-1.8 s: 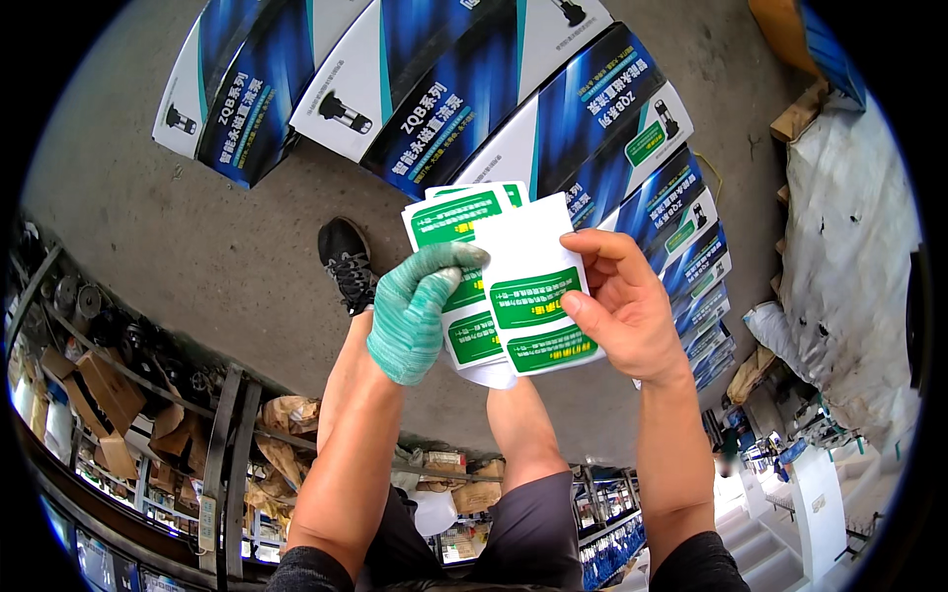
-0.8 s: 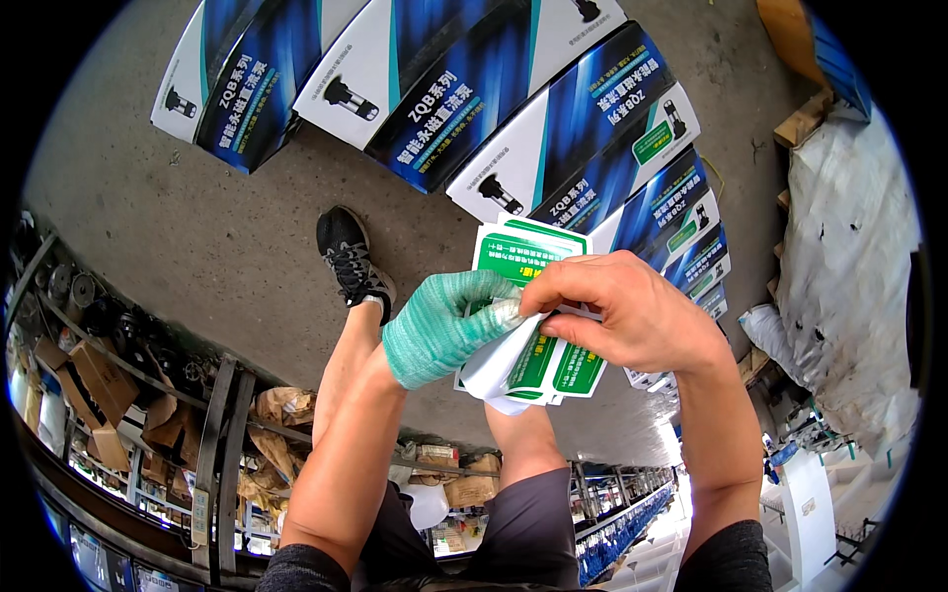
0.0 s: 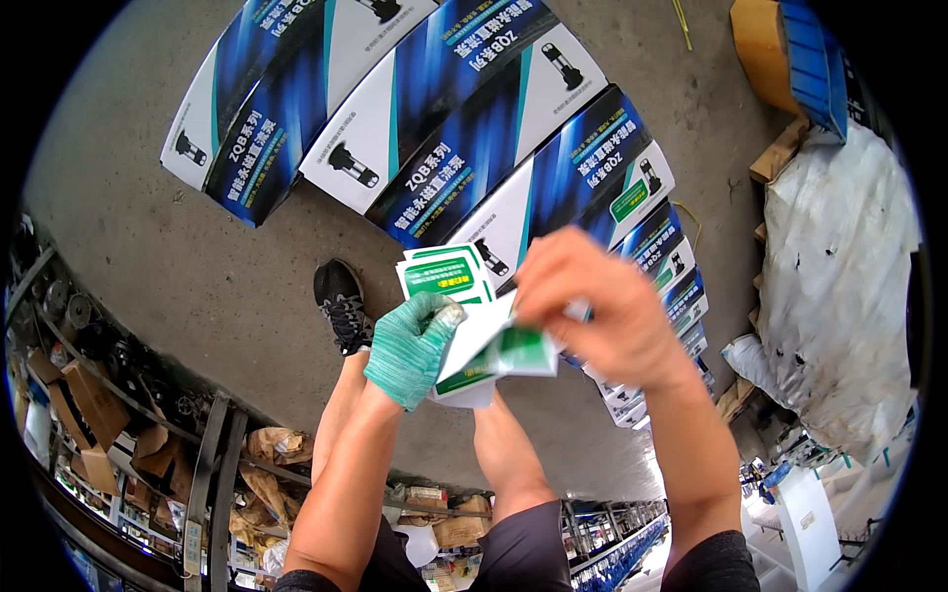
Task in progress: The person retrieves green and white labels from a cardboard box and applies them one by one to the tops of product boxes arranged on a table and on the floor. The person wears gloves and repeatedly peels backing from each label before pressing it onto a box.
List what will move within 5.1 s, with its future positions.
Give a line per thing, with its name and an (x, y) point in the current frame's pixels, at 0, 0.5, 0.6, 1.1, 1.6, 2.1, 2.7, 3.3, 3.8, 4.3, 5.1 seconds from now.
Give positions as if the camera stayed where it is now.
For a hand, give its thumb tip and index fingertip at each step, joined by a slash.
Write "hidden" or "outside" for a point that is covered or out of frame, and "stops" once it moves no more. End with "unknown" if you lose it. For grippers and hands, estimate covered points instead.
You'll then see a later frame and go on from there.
stack of green label sheets: (449, 296) (434, 286) (435, 286) (441, 285) (381, 266) (398, 278) (385, 274) (342, 258) (322, 251) (326, 250) (320, 269)
white label backing sheet: (477, 343) (482, 344) (481, 344) (490, 344) (447, 312) (419, 351) (407, 348) (400, 299) (370, 295) (378, 297) (378, 328)
green and white label: (520, 348) (530, 102) (532, 98) (522, 98) stops
green and white label: (464, 380) (517, 342) (518, 341) (524, 342) (490, 301) (442, 379) (427, 387) (314, 39) (334, 34) stops
left hand: (459, 314)/(458, 314) (446, 320)/(442, 313) (448, 321)/(443, 314) (453, 320)/(449, 312) (379, 289)/(387, 284) (403, 302)/(406, 295) (389, 296)/(395, 290) (362, 279)/(362, 276) (338, 275)/(343, 272) (342, 279)/(348, 275) (340, 304)/(345, 297)
right hand: (539, 321)/(532, 313) (560, 85)/(556, 76) (558, 84)/(553, 73) (541, 101)/(527, 99) (493, 253)/(467, 206) (468, 364)/(420, 348) (451, 364)/(422, 363) (378, 11)/(365, 0) (367, 18)/(362, 5) (361, 41)/(352, 44) (352, 133)/(349, 143)

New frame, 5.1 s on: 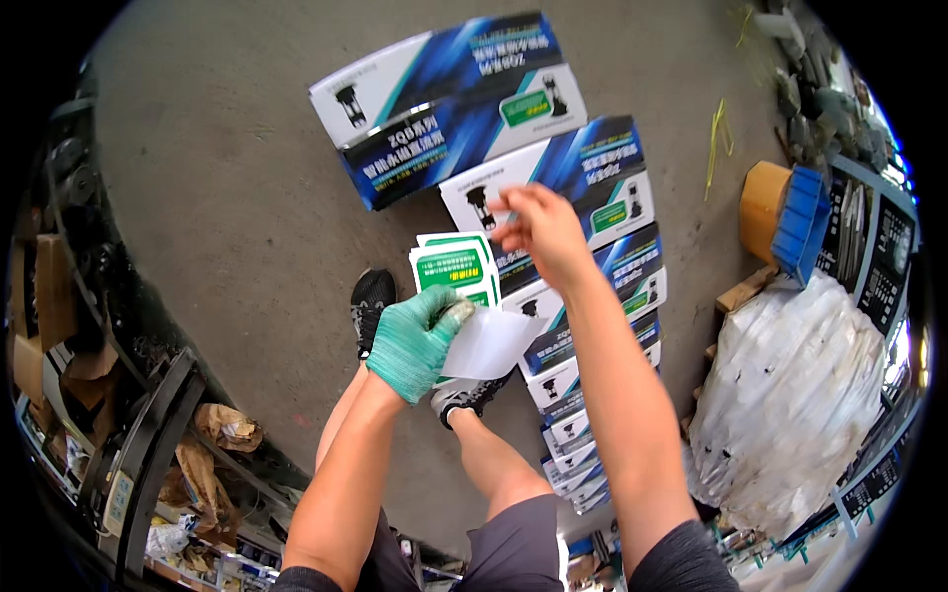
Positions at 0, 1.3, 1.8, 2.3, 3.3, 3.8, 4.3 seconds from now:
stack of green label sheets: (455, 281) hidden outside outside outside outside outside

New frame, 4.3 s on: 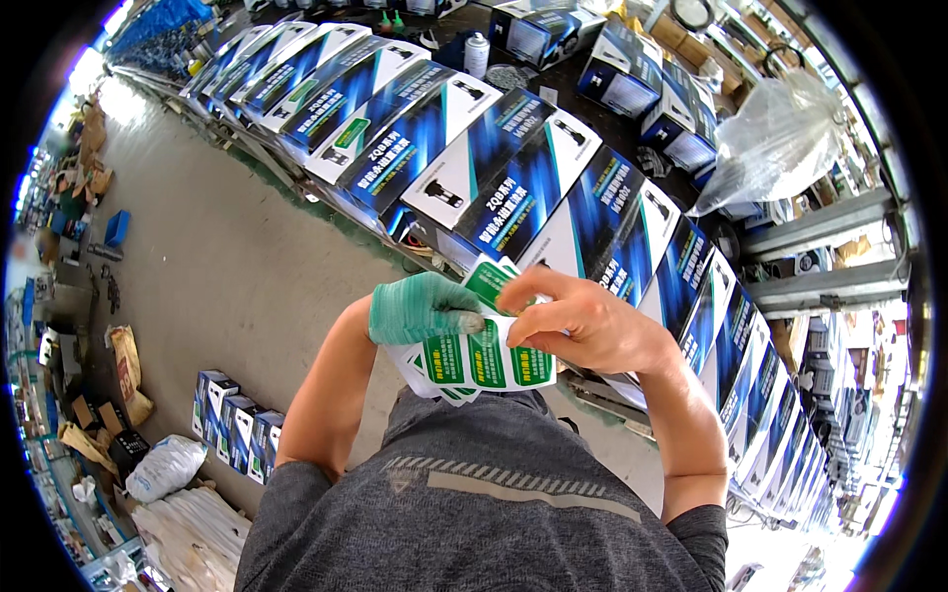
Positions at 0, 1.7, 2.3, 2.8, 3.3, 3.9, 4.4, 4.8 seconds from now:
stack of green label sheets: (459, 334) (350, 268) (399, 254) (458, 273) (517, 318) (538, 308) (539, 304) (517, 308)
white label backing sheet: (489, 355) (370, 299) (424, 287) (491, 311) (553, 305) (561, 337) (558, 335) (532, 338)
green and white label: (532, 360) (468, 172) stops
green and white label: (487, 354) (361, 301) (416, 287) (488, 314) (560, 306) (576, 354) (568, 354) (543, 353)
green and white label: (444, 357) (340, 328) (391, 319) (453, 338) (512, 280) (542, 322) (543, 319) (518, 319)
left hand: (478, 327)/(480, 319) (343, 288)/(355, 291) (394, 271)/(405, 271) (467, 294)/(467, 291) (514, 298)/(515, 294) (543, 313)/(538, 312) (540, 310)/(539, 309) (516, 309)/(516, 312)
right hand: (528, 344)/(521, 342) (470, 175)/(474, 148) (455, 219)/(465, 190) (518, 305)/(512, 245) (582, 325)/(593, 288) (592, 343)/(576, 312) (585, 350)/(577, 334) (559, 341)/(546, 317)

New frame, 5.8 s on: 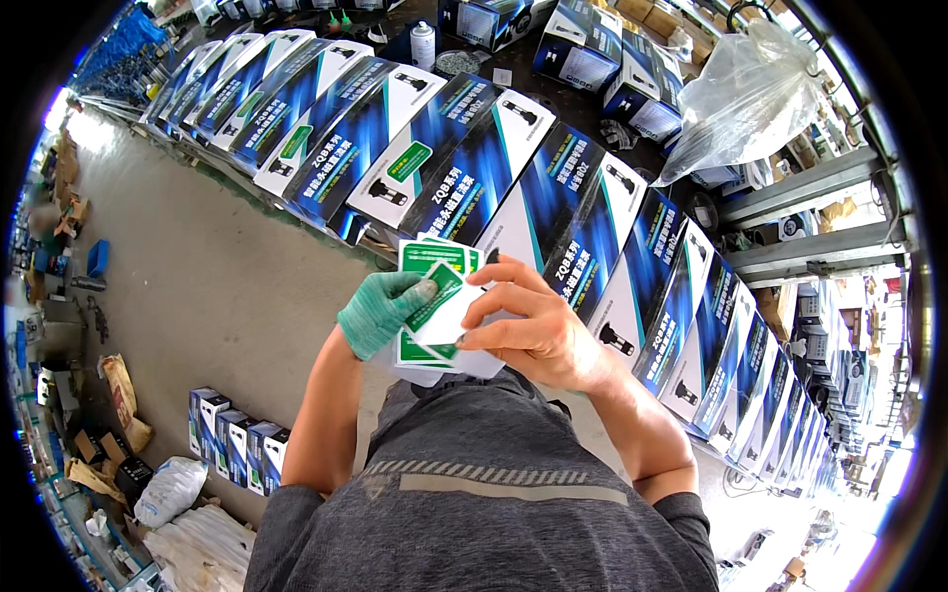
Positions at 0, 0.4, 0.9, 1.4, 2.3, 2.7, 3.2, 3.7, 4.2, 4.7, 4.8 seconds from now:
stack of green label sheets: (434, 296) (367, 315) (359, 323) (360, 308) (476, 290) (572, 349) (641, 394) (639, 395) (615, 392) (535, 380) (497, 376)
white label backing sheet: (456, 312) (401, 327) (390, 336) (387, 325) (491, 335) (614, 351) (663, 407) (659, 408) (629, 409) (558, 357) (515, 345)
green and white label: (496, 323) (523, 225) stops
green and white label: (432, 296) (368, 317) (357, 326) (356, 312) (475, 313) (621, 320) (673, 368) (665, 373) (638, 364) (696, 314) (699, 277)
left hand: (432, 286)/(438, 290) (365, 309)/(373, 309) (353, 319)/(362, 318) (352, 305)/(360, 306) (471, 297)/(479, 292) (589, 352)/(592, 336) (645, 401)/(650, 383) (650, 393)/(649, 380) (628, 391)/(625, 376) (542, 357)/(536, 343) (499, 351)/(492, 336)
right hand: (492, 343)/(476, 338) (532, 211)/(526, 203) (532, 216)/(525, 198) (528, 289)/(521, 248) (503, 325)/(499, 280) (628, 353)/(646, 319) (671, 396)/(687, 374) (672, 396)/(683, 385) (649, 384)/(654, 382) (716, 325)/(711, 320) (707, 312)/(702, 303)

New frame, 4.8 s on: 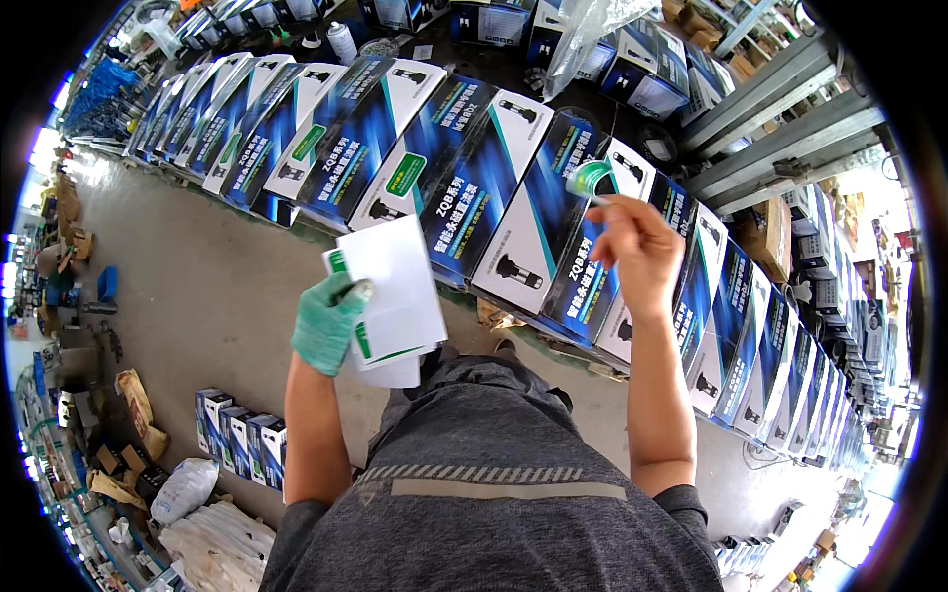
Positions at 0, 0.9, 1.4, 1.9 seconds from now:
stack of green label sheets: (378, 318) (358, 308) (353, 293) (440, 263)
white label backing sheet: (394, 286) (375, 281) (371, 268) (480, 273)
green and white label: (591, 179) (532, 237) (535, 236) (525, 209)
left hand: (372, 290)/(372, 279) (352, 285)/(353, 277) (348, 268)/(349, 261) (448, 272)/(456, 260)
right hand: (608, 216)/(598, 206) (540, 262)/(539, 256) (541, 247)/(537, 211) (502, 267)/(511, 246)

